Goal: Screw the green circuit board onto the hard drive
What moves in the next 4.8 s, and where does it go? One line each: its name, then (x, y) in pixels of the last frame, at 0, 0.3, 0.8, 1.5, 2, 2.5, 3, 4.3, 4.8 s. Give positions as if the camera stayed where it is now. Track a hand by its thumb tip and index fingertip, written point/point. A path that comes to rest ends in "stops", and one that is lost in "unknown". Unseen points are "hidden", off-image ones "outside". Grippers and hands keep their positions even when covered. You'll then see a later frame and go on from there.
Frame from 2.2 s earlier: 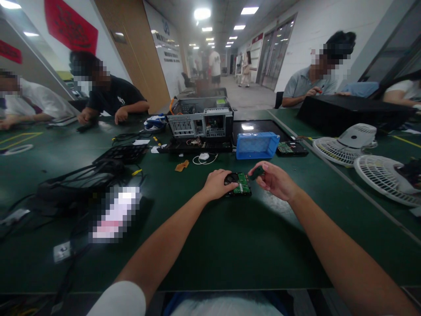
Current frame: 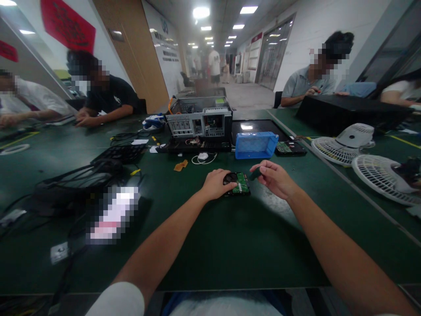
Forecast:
right hand: (259, 168)/(261, 169) (261, 169)/(255, 170) (262, 165)/(257, 167) (263, 163)/(258, 166) (261, 163)/(256, 163) (263, 160)/(253, 162) (261, 162)/(255, 163) (264, 161)/(254, 164) (261, 166)/(252, 164)

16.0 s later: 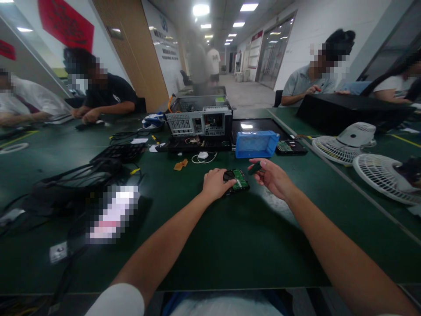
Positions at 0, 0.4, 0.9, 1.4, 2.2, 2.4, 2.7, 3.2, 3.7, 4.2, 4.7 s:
dark green-handled screwdriver: (254, 169) (254, 168) (255, 167) (255, 168) (263, 167) (270, 164) (309, 157) (299, 169) (298, 168) (292, 163) (250, 182)
right hand: (260, 162)/(253, 161) (262, 162)/(255, 159) (264, 160)/(256, 159) (261, 163)/(258, 161) (253, 168)/(256, 164) (260, 163)/(263, 162) (302, 153)/(304, 155) (297, 170)/(297, 167) (294, 169)/(298, 169) (289, 163)/(292, 164) (248, 184)/(244, 183)

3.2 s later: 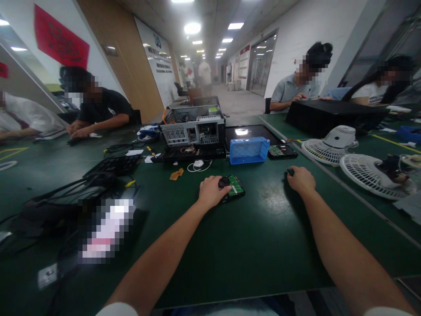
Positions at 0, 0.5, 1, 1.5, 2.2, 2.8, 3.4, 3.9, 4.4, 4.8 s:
black hard drive with green circuit board: (230, 189) (229, 187) (230, 187) (229, 187) (229, 187) (231, 189) (232, 198) stops
dark green-handled screwdriver: (291, 172) (290, 171) (283, 167) (245, 187) (246, 190) (247, 185) (255, 178) (260, 172) (256, 171) (252, 170)
right hand: (289, 173)/(289, 170) (286, 172)/(290, 172) (280, 167)/(283, 167) (242, 189)/(239, 189) (242, 192)/(238, 193) (240, 187)/(241, 187) (246, 178)/(249, 180) (258, 164)/(260, 163) unknown

